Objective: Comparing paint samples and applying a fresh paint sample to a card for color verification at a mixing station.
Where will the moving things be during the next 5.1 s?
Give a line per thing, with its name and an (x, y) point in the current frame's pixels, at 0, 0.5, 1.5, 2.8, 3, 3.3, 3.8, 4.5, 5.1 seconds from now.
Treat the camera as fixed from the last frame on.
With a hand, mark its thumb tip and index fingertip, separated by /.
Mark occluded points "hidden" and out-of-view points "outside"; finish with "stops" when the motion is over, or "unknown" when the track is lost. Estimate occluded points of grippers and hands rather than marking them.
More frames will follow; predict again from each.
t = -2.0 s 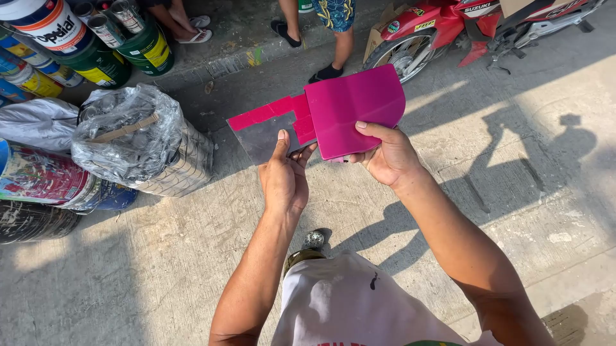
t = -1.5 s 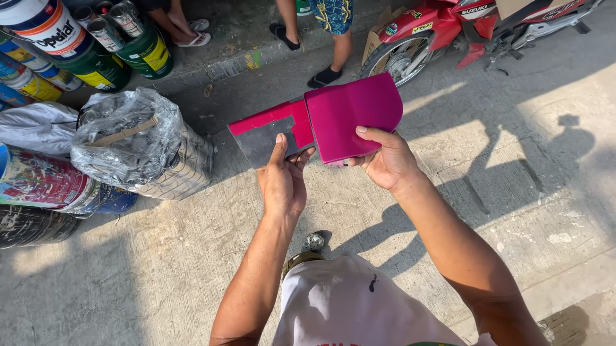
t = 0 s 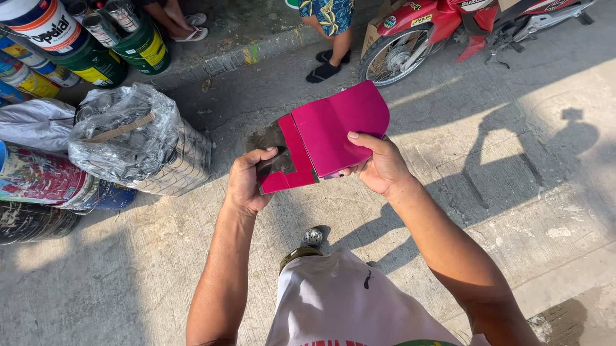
metal test card with pink paint swatches: (281, 159) (281, 160) (259, 128) (288, 106) (343, 80) (530, 99) outside outside (528, 230)
glossy magenta panel: (340, 127) (340, 129) (366, 122) (399, 107) (476, 96) outside outside outside outside
left hand: (280, 150)/(273, 151) (282, 153)/(276, 153) (266, 135)/(257, 121) (295, 112)/(292, 97) (354, 89)/(356, 70) (526, 117)/(545, 94) outside outside (523, 243)/(534, 231)
right hand: (345, 134)/(344, 130) (345, 136)/(344, 133) (359, 140)/(358, 129) (385, 131)/(388, 111) (451, 121)/(463, 97) outside outside outside (591, 326)/(615, 310)

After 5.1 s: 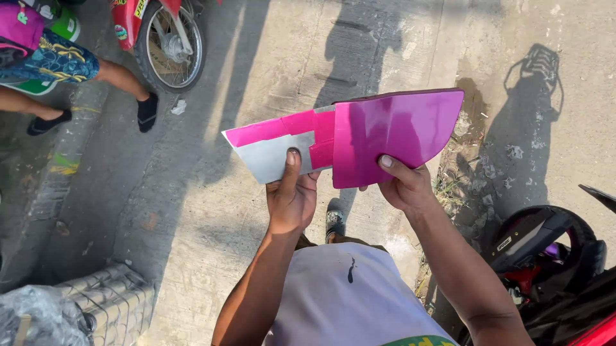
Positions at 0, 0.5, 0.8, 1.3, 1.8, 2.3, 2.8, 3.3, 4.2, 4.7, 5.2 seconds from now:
metal test card with pink paint swatches: (281, 144) (86, 190) (30, 203) outside outside outside outside outside outside outside outside
glossy magenta panel: (393, 136) (161, 128) (80, 132) (22, 121) outside outside outside outside outside outside outside
left hand: (290, 156)/(285, 141) (97, 190)/(92, 183) (41, 203)/(36, 197) outside outside outside outside outside outside outside outside
right hand: (383, 161)/(381, 136) (173, 147)/(155, 137) (97, 150)/(76, 140) (50, 132)/(27, 127) outside outside outside outside outside outside outside

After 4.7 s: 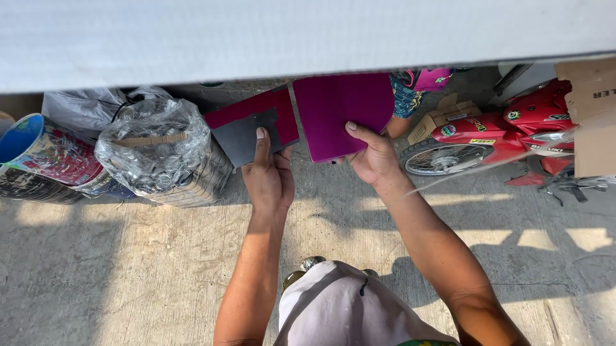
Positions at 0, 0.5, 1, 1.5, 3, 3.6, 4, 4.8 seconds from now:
metal test card with pink paint swatches: (252, 125) (257, 131) (253, 127) (254, 103) outside outside outside outside
glossy magenta panel: (343, 113) (341, 118) (330, 114) (316, 93) outside outside outside outside
left hand: (259, 136)/(252, 121) (263, 139)/(256, 125) (259, 135)/(252, 125) (258, 111)/(255, 104) outside outside outside outside
right hand: (346, 126)/(347, 115) (343, 132)/(345, 124) (332, 127)/(334, 119) (317, 107)/(318, 99) outside outside outside outside

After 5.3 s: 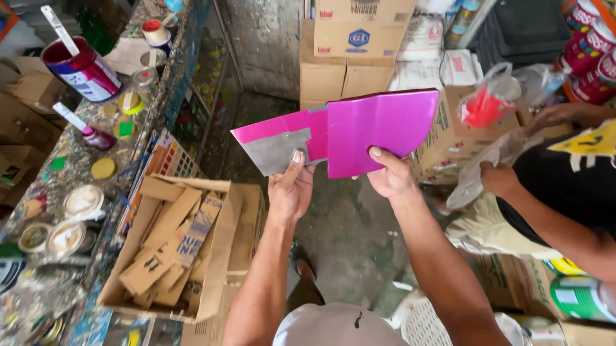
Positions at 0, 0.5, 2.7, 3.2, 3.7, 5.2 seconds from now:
metal test card with pink paint swatches: (283, 140) (254, 40) (77, 190) (74, 174) (81, 170) (81, 170)
glossy magenta panel: (378, 132) (328, 25) hidden hidden hidden hidden
small jar of magenta paint: (99, 139) (99, 139) (99, 139) (99, 139) (99, 139) (7, 207)
short metal stirring stick: (71, 117) (71, 117) (71, 117) (71, 117) (71, 117) outside
left hand: (300, 154)/(289, 138) (267, 47)/(258, 31) (78, 186)/(83, 190) (72, 173)/(78, 177) (71, 136)/(72, 143) outside
right hand: (372, 154)/(374, 129) (322, 44)/(321, 18) unknown

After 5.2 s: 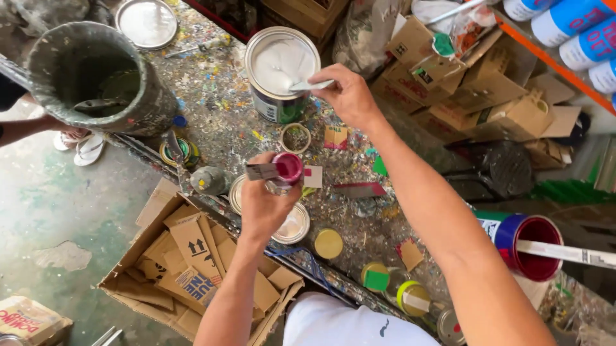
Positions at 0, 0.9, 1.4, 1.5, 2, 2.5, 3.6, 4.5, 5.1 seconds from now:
small jar of magenta paint: (286, 170) (258, 114) (267, 107) (269, 104) (269, 104) (277, 93) (274, 89) (291, 166) (327, 181)
short metal stirring stick: (262, 171) (241, 113) (253, 100) hidden hidden hidden (256, 72) (254, 165) (299, 174)
long metal stirring stick with silver-white paint: (312, 86) (317, 17) (318, 28) (308, 47) (303, 45) (297, 29) (286, 54) (253, 70) (253, 70)
paint-stained cardboard scrap with green print: (336, 137) (336, 137) (336, 137) (336, 137) (336, 137) (336, 137) (336, 137) (332, 137) (361, 132)
left hand: (301, 181)/(285, 159) (268, 129)/(247, 120) (277, 121)/(254, 109) (279, 119)/(254, 98) (280, 120)/(256, 99) (286, 113)/(260, 94) (285, 107)/(261, 92) (305, 186)/(285, 144) (335, 200)/(332, 161)
right hand: (314, 91)/(309, 81) outside outside (309, 25)/(314, 27) (306, 26)/(305, 24) (303, 3)/(314, 0) (276, 54)/(280, 46) (340, 131)/(335, 121) (374, 144)/(373, 125)

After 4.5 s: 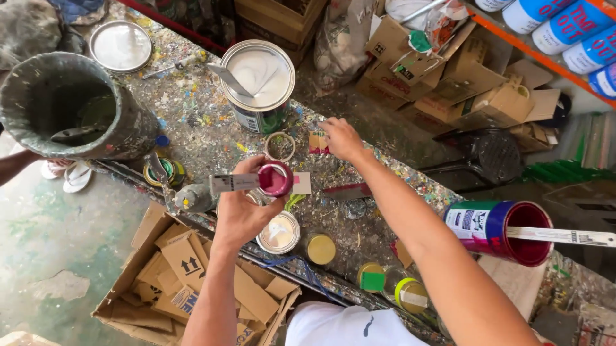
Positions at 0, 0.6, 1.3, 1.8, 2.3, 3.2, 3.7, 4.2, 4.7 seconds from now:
small jar of magenta paint: (274, 180) (318, 191) (387, 205) (404, 225) (394, 243) (385, 237) (385, 236) (393, 237) (393, 236)
short metal stirring stick: (236, 183) (283, 187) (371, 190) (382, 212) (381, 231) (373, 228) (374, 227) (423, 241) (423, 243)
paint-stained cardboard scrap with green print: (319, 143) (347, 137) (401, 214) (416, 223) (394, 218) stops
left hand: (288, 199)/(265, 159) (320, 210)/(313, 172) (396, 225)/(392, 191) (411, 240)/(406, 204) (394, 259)/(391, 228) (384, 251)/(385, 223) (385, 249)/(388, 221) (387, 251)/(391, 226) (385, 249)/(389, 226)
right hand: (325, 138)/(319, 128) (356, 149)/(353, 131) (432, 223)/(423, 214) (431, 239)/(442, 220) (512, 293)/(482, 275) (478, 333)/(487, 307) (467, 292)/(472, 271) (416, 238)/(413, 237) (428, 246)/(422, 243)

